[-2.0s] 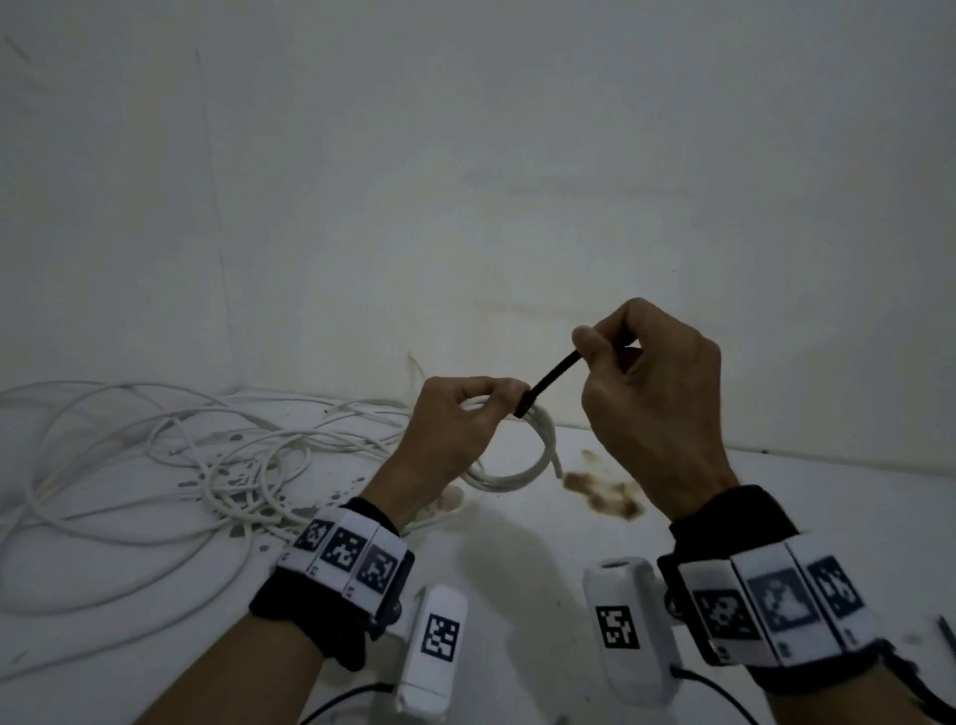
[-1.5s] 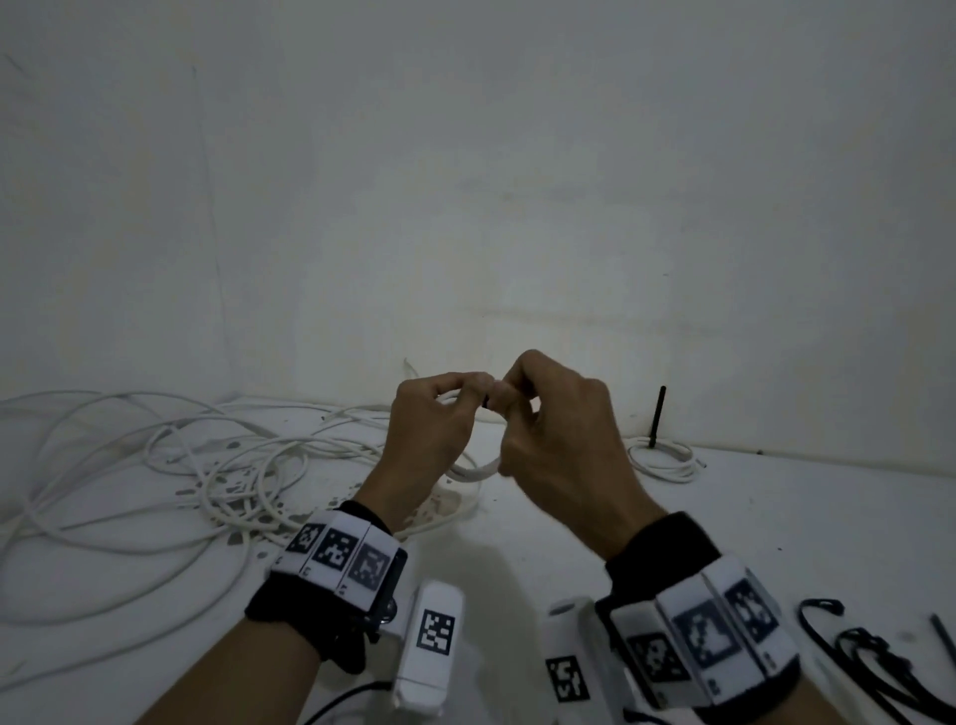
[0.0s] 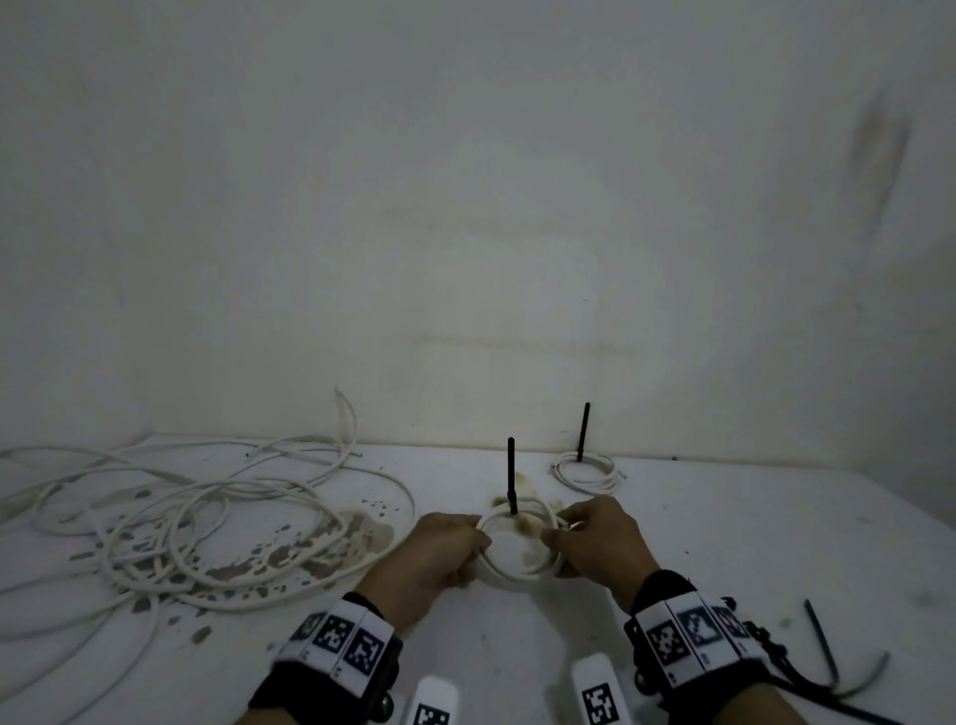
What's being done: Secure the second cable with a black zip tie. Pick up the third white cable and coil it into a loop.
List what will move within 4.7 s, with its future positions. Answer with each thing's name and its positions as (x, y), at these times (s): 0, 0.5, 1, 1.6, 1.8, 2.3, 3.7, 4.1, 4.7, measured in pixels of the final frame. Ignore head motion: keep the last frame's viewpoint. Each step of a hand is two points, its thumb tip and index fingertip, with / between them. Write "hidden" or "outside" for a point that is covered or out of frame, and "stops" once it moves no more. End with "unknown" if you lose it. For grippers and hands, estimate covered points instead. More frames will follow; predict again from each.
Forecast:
white cable: (520, 541) (580, 457) (588, 464) (594, 460) stops
black zip tie: (511, 474) (573, 411) (578, 420) (591, 397) (584, 411) stops
white cable: hidden hidden hidden hidden hidden (168, 551) (381, 316) (456, 444) (519, 407)
left hand: (481, 548)/(499, 541) (556, 466)/(563, 462) (562, 466)/(563, 462) (539, 447)/(535, 453) (456, 459)/(447, 448) (114, 556)/(119, 535) (288, 373)/(295, 380) (441, 361)/(472, 361) (494, 400)/(458, 443)
right hand: (541, 534)/(558, 529) (601, 459)/(611, 450) (609, 459)/(613, 463) (572, 427)/(580, 438) (499, 457)/(507, 454) (196, 576)/(232, 544) (460, 314)/(469, 321) (473, 515)/(488, 537) (540, 411)/(561, 426)

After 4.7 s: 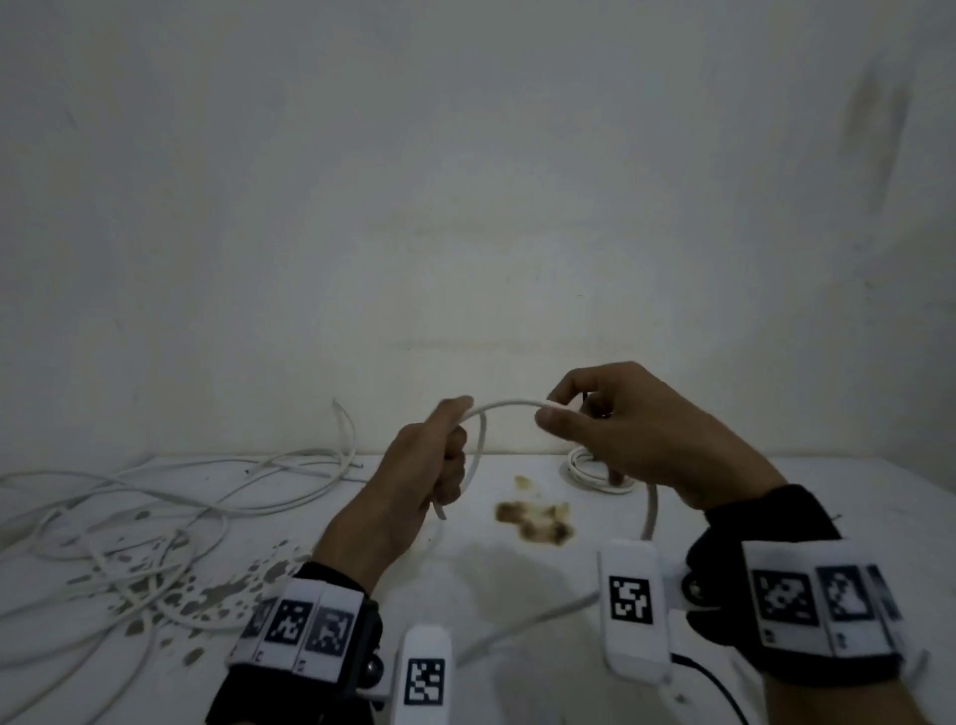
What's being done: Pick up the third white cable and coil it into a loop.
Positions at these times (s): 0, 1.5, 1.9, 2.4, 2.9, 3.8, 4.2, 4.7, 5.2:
white cable: (505, 405) (434, 434) (449, 439) (470, 425) (451, 425) (395, 448) (373, 436) (350, 429) (349, 421)
left hand: (481, 400)/(443, 446) (398, 353)/(362, 412) (428, 383)/(363, 421) (474, 410)/(438, 436) (435, 380)/(419, 420) (387, 405)/(372, 434) (347, 392)/(341, 412) (292, 407)/(289, 418) (300, 402)/(294, 404)
right hand: (525, 407)/(549, 422) (426, 452)/(434, 423) (439, 440)/(452, 391) (518, 413)/(509, 392) (539, 393)/(552, 376) (531, 386)/(549, 426) (514, 389)/(503, 418) (540, 433)/(512, 435) (570, 484)/(510, 456)

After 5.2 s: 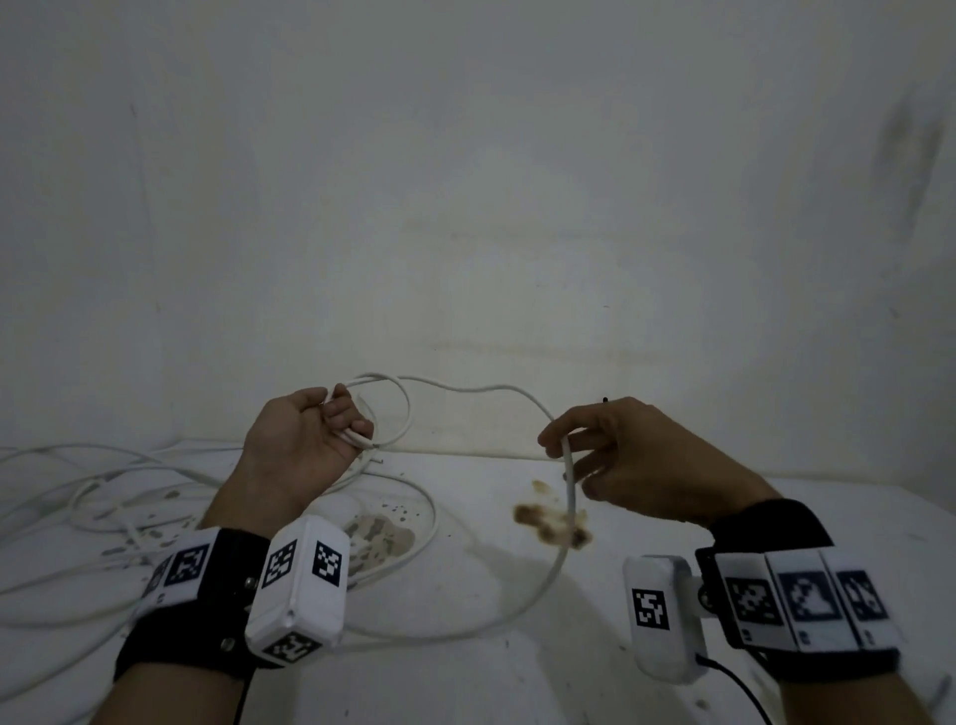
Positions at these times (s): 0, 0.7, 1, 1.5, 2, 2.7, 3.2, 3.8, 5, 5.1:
white cable: (388, 411) (426, 466) (445, 472) (491, 482) (487, 471) (455, 455) (473, 463) (489, 435) (378, 424) (373, 416)
left hand: (341, 390)/(335, 392) (382, 417)/(392, 415) (441, 421)/(460, 438) (484, 432)/(497, 458) (475, 392)/(451, 439) (431, 390)/(419, 431) (448, 399)/(434, 441) (453, 375)/(435, 417) (324, 380)/(325, 417) (310, 388)/(321, 413)
right hand: (600, 485)/(543, 453) (460, 434)/(477, 490) (461, 420)/(453, 463) (526, 388)/(516, 427) (528, 424)/(562, 425) (586, 408)/(568, 418) (536, 383)/(529, 382) (475, 438)/(505, 452) (563, 447)/(530, 459) (538, 492)/(501, 491)

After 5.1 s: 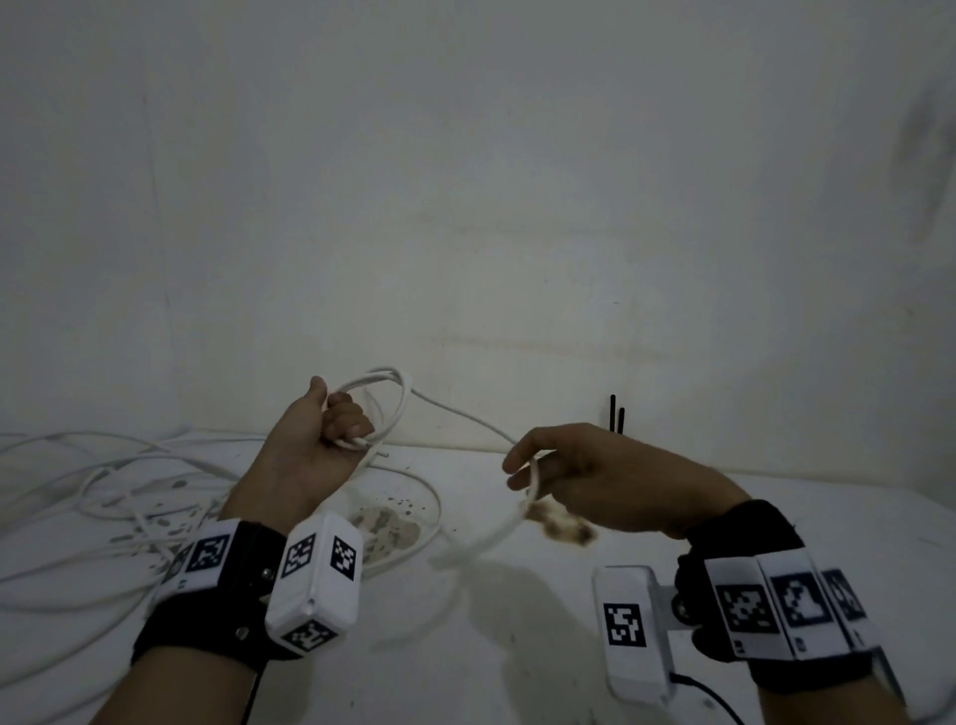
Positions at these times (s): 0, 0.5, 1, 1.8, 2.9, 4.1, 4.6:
white cable: (381, 408) (407, 423) (492, 465) (490, 462) (494, 441) (509, 436) (487, 445)
left hand: (318, 379)/(329, 404) (361, 386)/(362, 399) (489, 413)/(515, 437) (498, 388)/(469, 434) (502, 363)/(485, 429) (521, 387)/(474, 430) (491, 378)/(463, 413)
right hand: (546, 487)/(509, 485) (476, 451)/(477, 481) (489, 407)/(481, 423) (544, 400)/(537, 423) (522, 429)/(513, 416) (527, 442)/(538, 426) (513, 437)/(518, 430)

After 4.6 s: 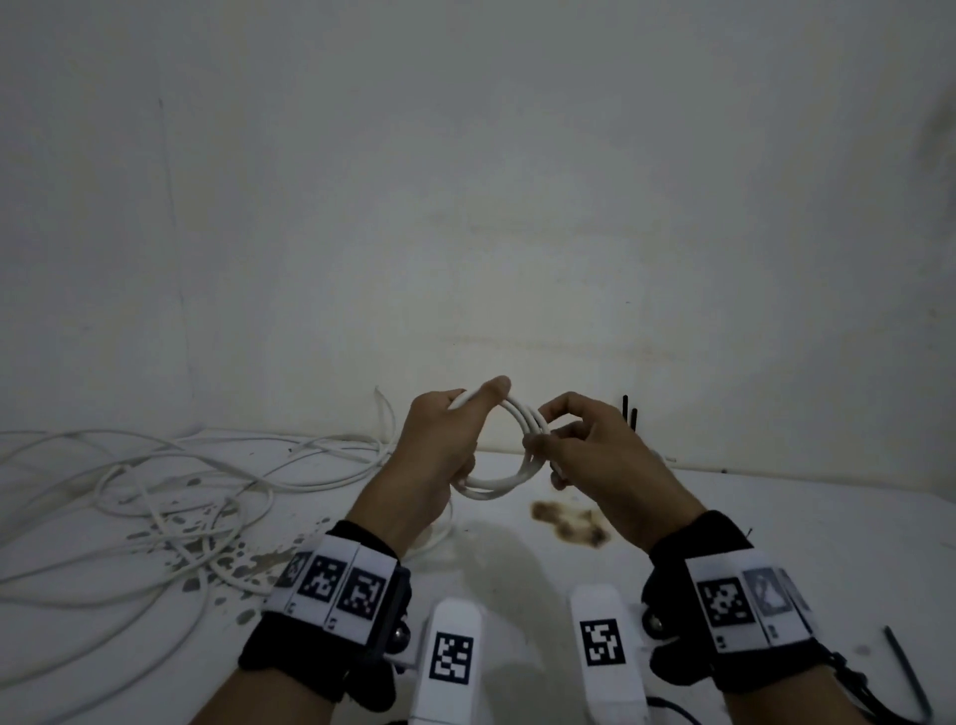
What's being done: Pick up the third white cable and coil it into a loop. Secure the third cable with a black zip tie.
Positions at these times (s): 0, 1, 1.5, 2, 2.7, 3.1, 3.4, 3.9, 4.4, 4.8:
white cable: (500, 445) (570, 446) (544, 443) (538, 472) (539, 476) (565, 513) (629, 571) (802, 599) (796, 601) (782, 591)
left hand: (505, 379)/(477, 413) (537, 381)/(532, 435) (519, 384)/(498, 424) (520, 417)/(514, 443) (542, 410)/(512, 451) (561, 435)/(545, 484) (634, 492)/(618, 539) (787, 515)/(781, 560) (784, 518)/(784, 565) (770, 510)/(772, 556)
right hand: (527, 438)/(532, 431) (586, 375)/(593, 402) (571, 387)/(580, 411) (559, 395)/(571, 428) (563, 394)/(565, 435) (611, 419)/(601, 467) (763, 533)/(785, 581) (899, 662)/(949, 647) outside/(901, 710) (898, 670)/(924, 679)

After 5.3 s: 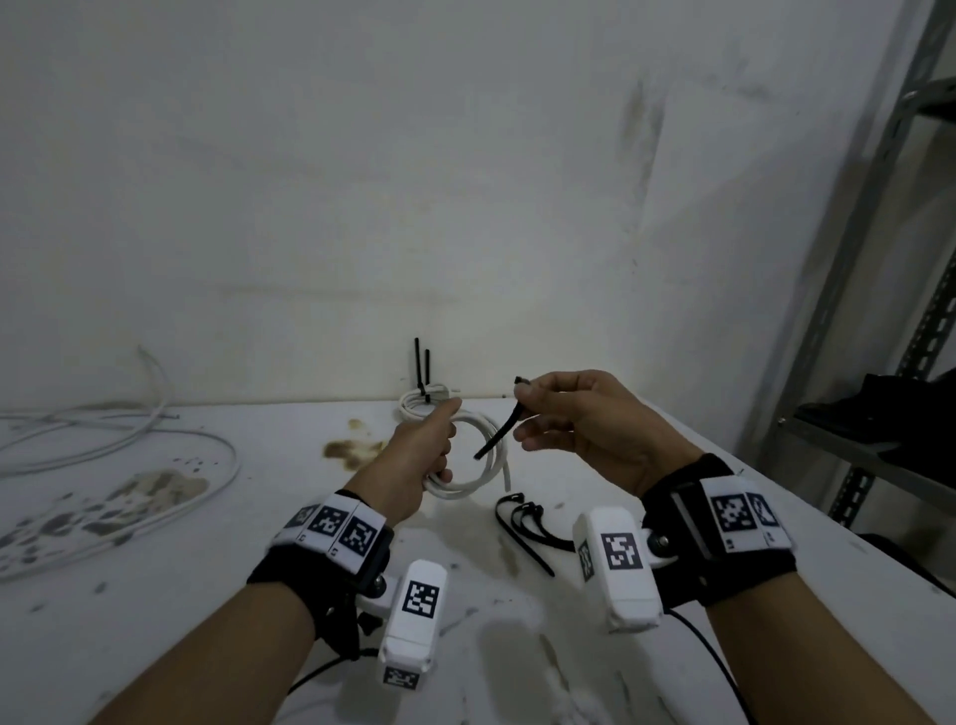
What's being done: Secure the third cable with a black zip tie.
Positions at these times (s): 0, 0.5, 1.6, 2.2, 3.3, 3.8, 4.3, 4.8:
white cable: (466, 454) (280, 431) (223, 413) (219, 418) (206, 428) stops
black zip tie: (503, 425) (278, 363) (233, 352) (242, 355) (242, 374) (240, 384) (217, 364) (234, 362)
left hand: (464, 397)/(461, 432) (264, 368)/(273, 402) (229, 356)/(242, 358) (231, 359)/(243, 361) (234, 388)/(244, 385) (231, 393)/(241, 388) (215, 373)/(200, 397) (218, 365)/(226, 385)
right hand: (519, 396)/(521, 408) (273, 391)/(287, 385) (238, 344)/(219, 308) (244, 341)/(221, 307) (259, 364)/(243, 343) (257, 370)/(242, 357) (192, 407)/(219, 321) (197, 389)/(222, 352)

